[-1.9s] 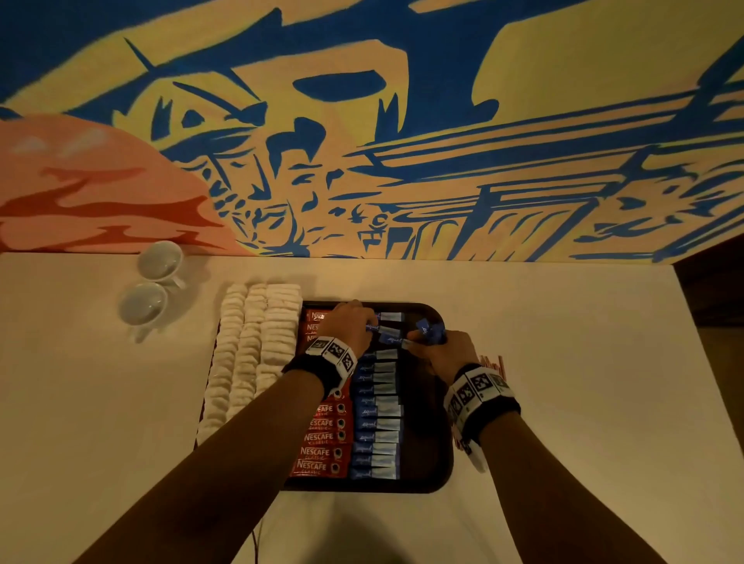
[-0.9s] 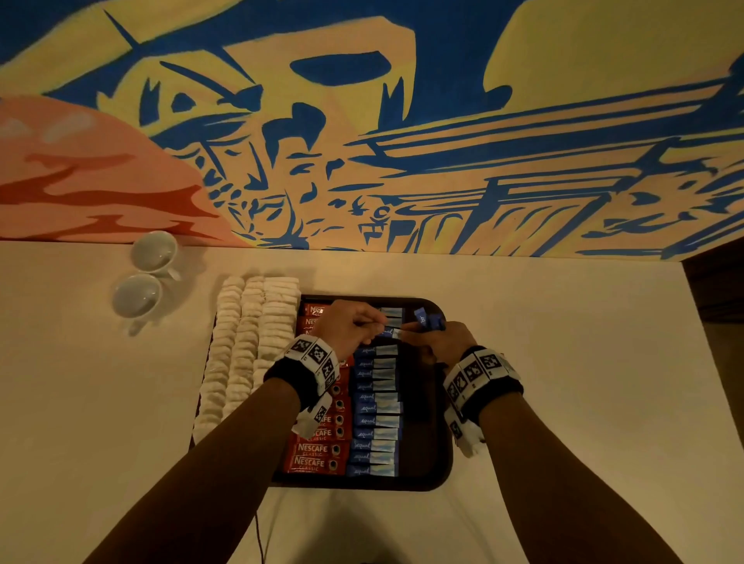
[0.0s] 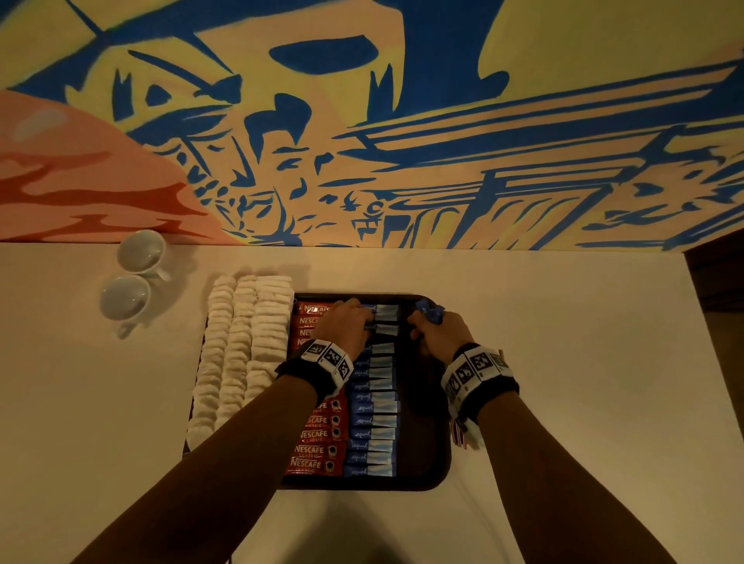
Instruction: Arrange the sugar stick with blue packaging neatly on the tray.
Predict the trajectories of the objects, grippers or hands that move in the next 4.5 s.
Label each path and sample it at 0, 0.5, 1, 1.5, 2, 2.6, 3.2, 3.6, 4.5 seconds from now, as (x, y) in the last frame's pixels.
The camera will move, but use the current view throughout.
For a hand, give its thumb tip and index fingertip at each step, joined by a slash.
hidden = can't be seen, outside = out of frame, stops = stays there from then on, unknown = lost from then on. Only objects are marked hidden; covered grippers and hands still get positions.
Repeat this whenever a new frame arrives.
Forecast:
bunch of blue sugar sticks: (429, 310) (410, 307) (292, 415) outside outside (297, 563) (487, 424) (445, 342) (421, 335)
blue sugar stick: hidden hidden hidden (115, 547) outside (132, 525) (260, 373) (321, 348) (379, 331)
blue sugar stick: hidden hidden hidden hidden hidden (163, 527) (408, 422) (391, 351) (386, 343)
left hand: (369, 327)/(372, 313) (352, 306)/(357, 303) (235, 388)/(249, 379) (91, 531)/(112, 501) outside (116, 496)/(111, 527) (245, 399)/(250, 382) (313, 363)/(313, 353) (351, 329)/(370, 321)
right hand: (416, 314)/(412, 328) (380, 303)/(386, 326) (252, 414)/(246, 453) (143, 558)/outside outside (215, 557)/(225, 553) (436, 434)/(437, 439) (414, 352)/(417, 353) (399, 342)/(407, 346)

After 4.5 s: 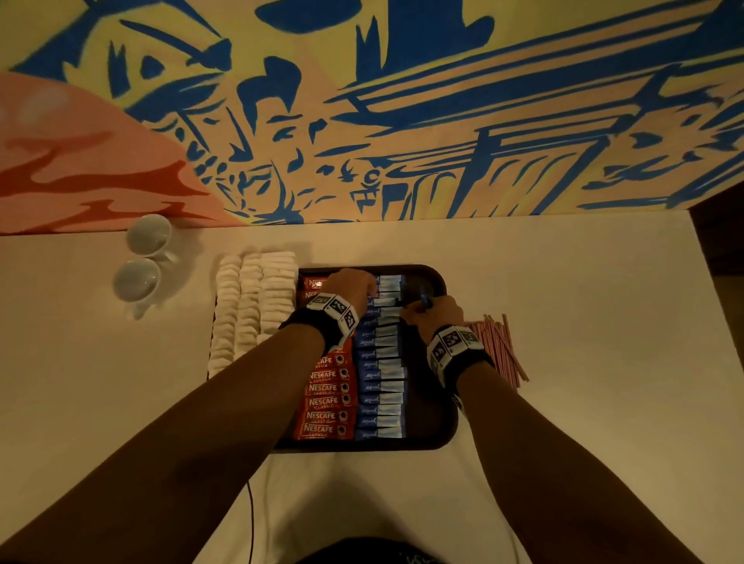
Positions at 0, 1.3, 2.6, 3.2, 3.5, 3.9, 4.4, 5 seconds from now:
bunch of blue sugar sticks: (424, 303) (360, 399) (452, 412) (500, 425) (502, 431) (473, 441) (455, 449) (440, 457)
blue sugar stick: hidden (327, 379) (365, 423) (390, 440) (375, 439) (382, 434) (382, 437) hidden
left hand: (355, 300)/(374, 292) (297, 378)/(302, 364) (334, 430)/(344, 419) (361, 446)/(370, 430) (346, 446)/(357, 439) (357, 439)/(368, 432) (359, 443)/(362, 425) (417, 475)/(421, 461)
right hand: (403, 311)/(411, 315) (355, 346)/(325, 353) (392, 416)/(387, 414) (500, 394)/(452, 402) (497, 430)/(480, 421) (472, 444)/(469, 435) (471, 443)/(461, 435) (444, 452)/(447, 413)

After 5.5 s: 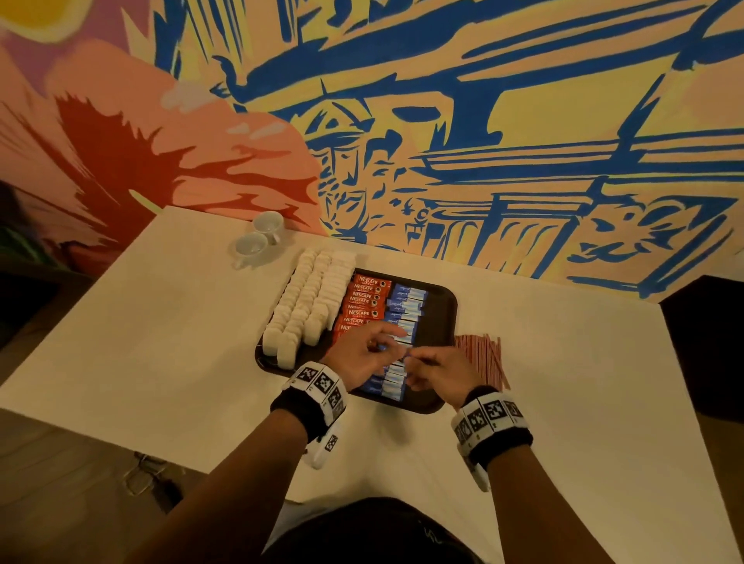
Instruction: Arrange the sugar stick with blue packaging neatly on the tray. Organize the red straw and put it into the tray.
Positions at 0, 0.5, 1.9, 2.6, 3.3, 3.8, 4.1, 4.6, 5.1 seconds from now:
large bunch of red straws: (480, 359) (480, 359) (480, 359) (488, 349) (501, 354) (508, 355) (518, 364) (550, 372) (557, 383)
left hand: (401, 350)/(403, 336) (383, 350)/(391, 341) (466, 362)/(460, 351) (488, 384)/(450, 350) (483, 370)/(457, 348) (491, 365)/(490, 370) (499, 372)/(506, 372) (509, 360)/(484, 359) (500, 374)/(493, 365)
right hand: (406, 359)/(399, 356) (405, 348)/(403, 340) (492, 357)/(517, 359) (483, 359)/(499, 362) (504, 358)/(508, 367) (483, 355)/(486, 375) (497, 356)/(496, 375) (533, 369)/(528, 380) (540, 378)/(537, 386)

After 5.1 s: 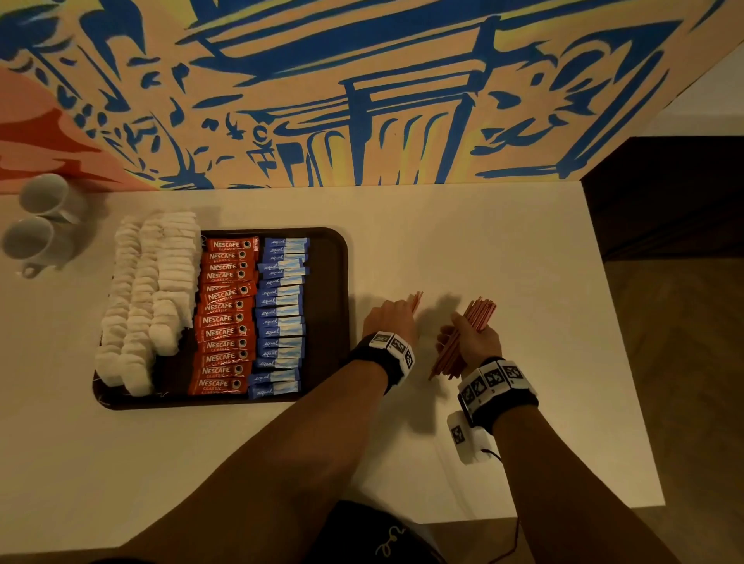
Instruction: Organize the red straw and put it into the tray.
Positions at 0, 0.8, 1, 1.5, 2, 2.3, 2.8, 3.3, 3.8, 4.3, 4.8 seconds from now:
large bunch of red straws: (463, 337) (437, 333) (436, 329) (437, 334) (457, 354) (453, 353) (405, 348) (385, 348) (356, 336) (326, 341) (328, 339)
small bunch of red straws: (408, 316) (407, 334) (404, 337) (403, 317) (402, 323) (406, 312) (314, 276) (321, 258) (322, 272) stops
left hand: (408, 323)/(400, 312) (420, 327)/(409, 335) (415, 325)/(414, 327) (410, 310)/(405, 316) (398, 329)/(397, 324) (404, 314)/(396, 305) (319, 274)/(324, 277) (321, 262)/(311, 268) (311, 267)/(318, 277) (312, 326)/(324, 330) (309, 334)/(316, 331)
right hand: (452, 318)/(449, 327) (411, 306)/(414, 330) (406, 309)/(411, 324) (411, 306)/(418, 325) (438, 327)/(440, 345) (435, 325)/(435, 344) (382, 325)/(389, 339) (362, 324)/(368, 337) (334, 319)/(338, 328) (311, 338)/(315, 337) (323, 327)/(330, 341)

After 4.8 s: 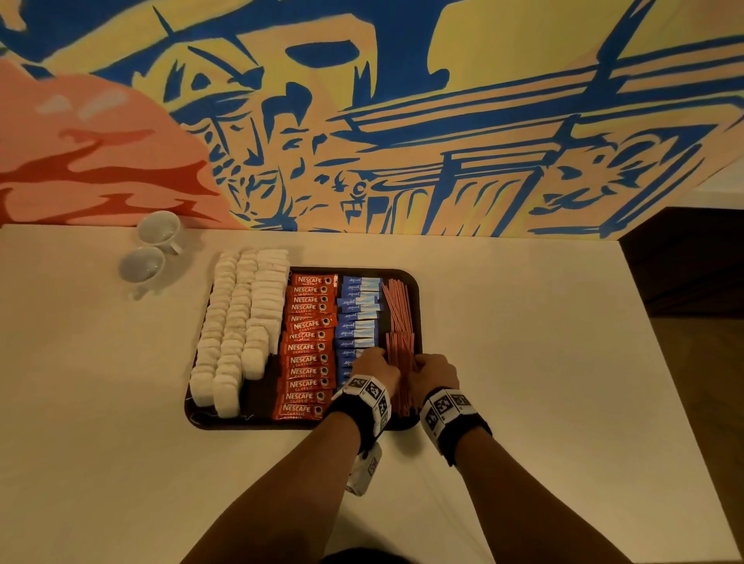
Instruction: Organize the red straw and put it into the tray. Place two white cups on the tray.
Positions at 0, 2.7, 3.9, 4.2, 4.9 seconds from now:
large bunch of red straws: (401, 372) (391, 322) stops
white cup: (142, 266) (142, 266) (120, 266) (76, 264) (408, 237)
white cup: (159, 229) (159, 229) (159, 230) (165, 222) (458, 274)
left hand: (387, 365)/(390, 363) (161, 359)/(157, 352) (122, 290)/(122, 298) (93, 297)/(98, 300) (394, 251)/(397, 257)
right hand: (403, 359)/(406, 373) (353, 308)/(347, 306) (175, 248)/(180, 254) (190, 247)/(190, 251) (468, 299)/(469, 306)

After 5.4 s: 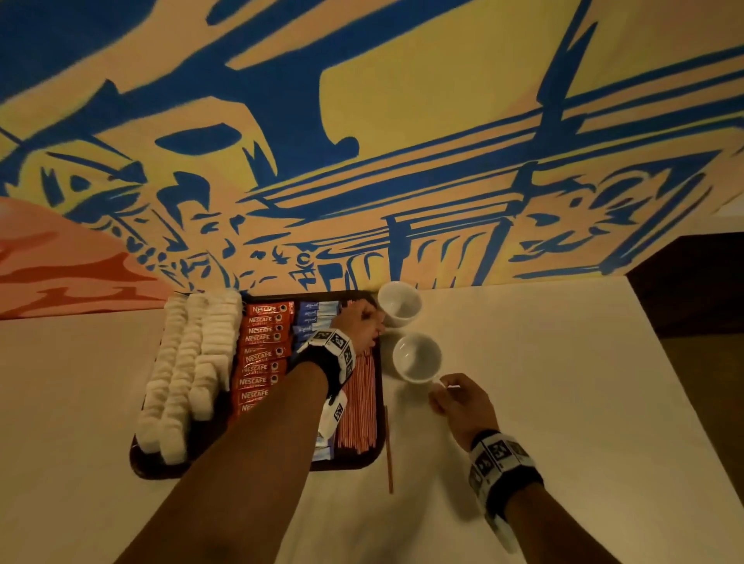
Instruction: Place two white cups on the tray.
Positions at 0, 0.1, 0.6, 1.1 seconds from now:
white cup: (416, 358) (413, 353) (405, 347) (403, 346)
left hand: (380, 310)/(381, 319) (378, 307)/(378, 315) (378, 310)/(372, 316) (367, 314)/(364, 311)
right hand: (433, 388)/(436, 392) (430, 385)/(434, 389) (412, 374)/(417, 378) (411, 385)/(424, 372)

